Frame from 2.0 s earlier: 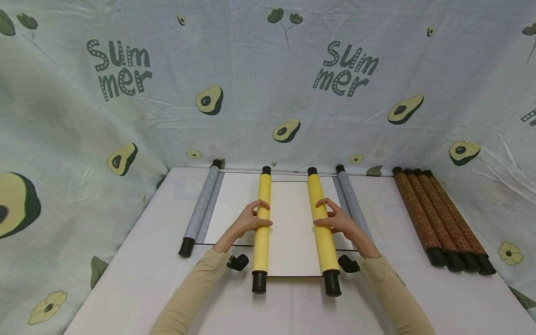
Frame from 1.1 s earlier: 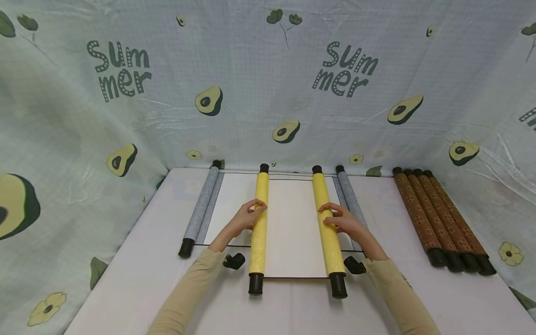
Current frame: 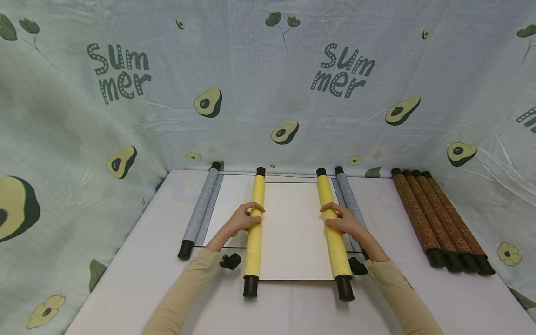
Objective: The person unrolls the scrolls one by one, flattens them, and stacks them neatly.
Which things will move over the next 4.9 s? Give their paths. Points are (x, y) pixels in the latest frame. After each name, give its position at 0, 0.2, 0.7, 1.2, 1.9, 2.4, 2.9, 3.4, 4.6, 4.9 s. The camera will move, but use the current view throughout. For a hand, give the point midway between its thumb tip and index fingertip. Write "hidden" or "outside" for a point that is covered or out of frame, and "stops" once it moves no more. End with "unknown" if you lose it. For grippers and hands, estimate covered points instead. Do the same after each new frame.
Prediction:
left hand: (259, 215) (260, 215) (259, 219) (254, 218) (256, 219) (251, 219) (251, 218) (249, 218) (244, 221) (242, 219)
right hand: (319, 216) (320, 217) (320, 220) (324, 218) (326, 222) (329, 220) (331, 221) (332, 221) (336, 224) (338, 223)

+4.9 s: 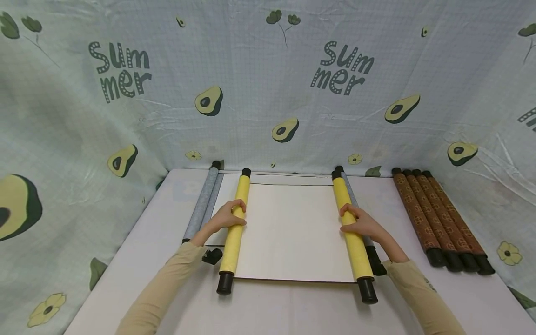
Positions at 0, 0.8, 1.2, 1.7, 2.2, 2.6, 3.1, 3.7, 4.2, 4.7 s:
left hand: (242, 218) (237, 216) (239, 217) (235, 216) (235, 216) (237, 218) (231, 216) (230, 215) (229, 217) (225, 215)
right hand: (337, 222) (341, 221) (340, 221) (343, 221) (346, 221) (344, 224) (347, 222) (353, 220) (352, 224) (358, 222)

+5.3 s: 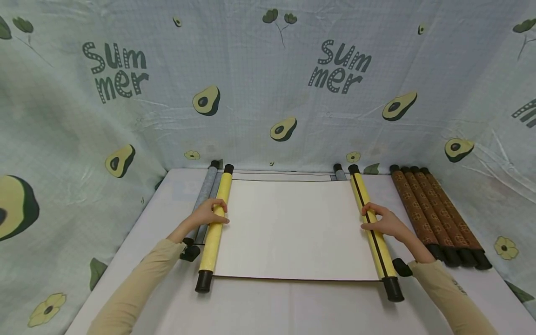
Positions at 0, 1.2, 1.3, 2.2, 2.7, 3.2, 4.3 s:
left hand: (223, 217) (219, 215) (219, 216) (213, 213) (213, 211) (212, 209) (213, 205)
right hand: (358, 220) (363, 219) (362, 220) (370, 220) (372, 219) (371, 218) (376, 220)

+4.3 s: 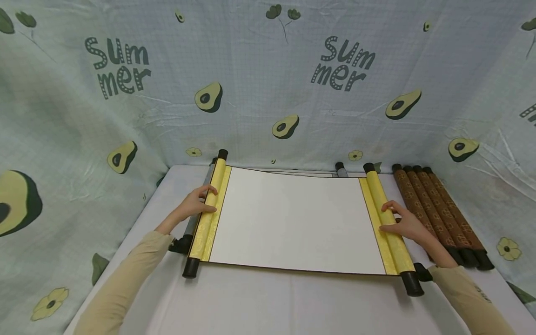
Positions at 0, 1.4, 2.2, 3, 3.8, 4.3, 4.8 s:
yellow scroll with white paper: (297, 219) (298, 223) (299, 219) (299, 211) (297, 204) stops
left hand: (214, 202) (210, 206) (211, 202) (213, 192) stops
right hand: (377, 219) (382, 218) (384, 220) (382, 212) (378, 206) (374, 204) (371, 205)

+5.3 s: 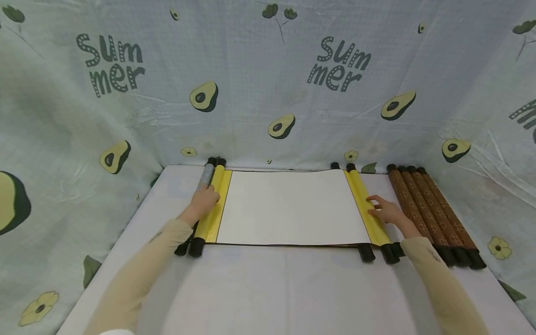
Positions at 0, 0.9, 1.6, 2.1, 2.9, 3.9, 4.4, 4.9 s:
left hand: (213, 202) (206, 246) (204, 243) (205, 245) (216, 248) (265, 258) (263, 261) (263, 263)
right hand: (363, 206) (374, 246) (372, 247) (371, 248) (380, 247) (412, 226) stops

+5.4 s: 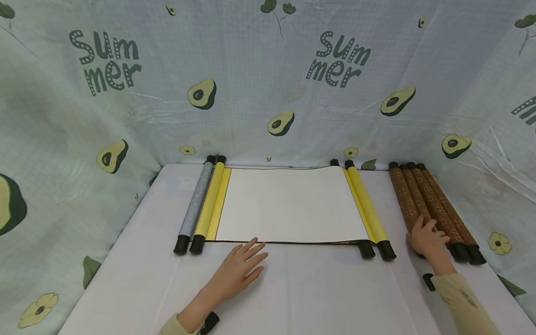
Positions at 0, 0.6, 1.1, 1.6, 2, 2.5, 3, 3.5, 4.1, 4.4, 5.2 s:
brown patterned scroll: (416, 207) (415, 211) (410, 212) (402, 206) (390, 203) (353, 207) (323, 211) (298, 219) (289, 222) (289, 223) (289, 227)
right hand: (413, 226) (413, 225) (411, 227) (403, 226) (393, 226) (362, 230) (331, 232) (307, 237) (297, 247) (298, 252) (303, 243)

